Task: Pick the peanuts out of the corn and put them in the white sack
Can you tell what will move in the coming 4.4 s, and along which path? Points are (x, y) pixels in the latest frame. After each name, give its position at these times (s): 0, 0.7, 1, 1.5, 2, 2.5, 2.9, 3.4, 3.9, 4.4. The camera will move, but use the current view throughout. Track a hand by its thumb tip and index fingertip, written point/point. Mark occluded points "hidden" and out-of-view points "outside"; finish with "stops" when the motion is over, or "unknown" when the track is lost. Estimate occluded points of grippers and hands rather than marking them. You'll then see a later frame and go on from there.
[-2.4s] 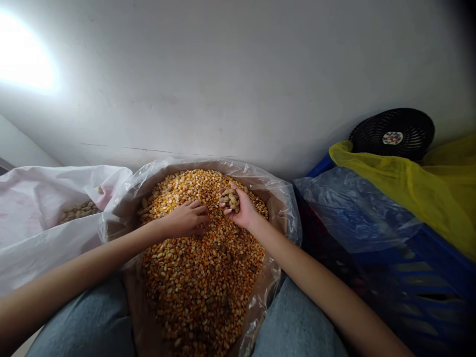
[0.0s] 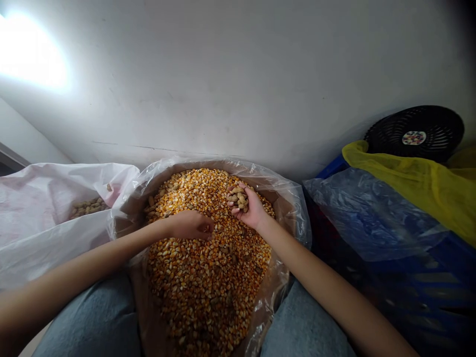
small bunch of peanuts in shells: hidden hidden hidden (189, 186) hidden hidden hidden (178, 181) (170, 186) (162, 190)
left hand: (209, 234)/(209, 232) (211, 215)/(210, 214) (211, 211)/(210, 208) (190, 180)/(186, 188) (189, 181)/(189, 191) (197, 212)/(197, 214) (198, 190)/(196, 198) (182, 178)/(181, 181) (193, 210)/(190, 210) (170, 180)/(170, 188)

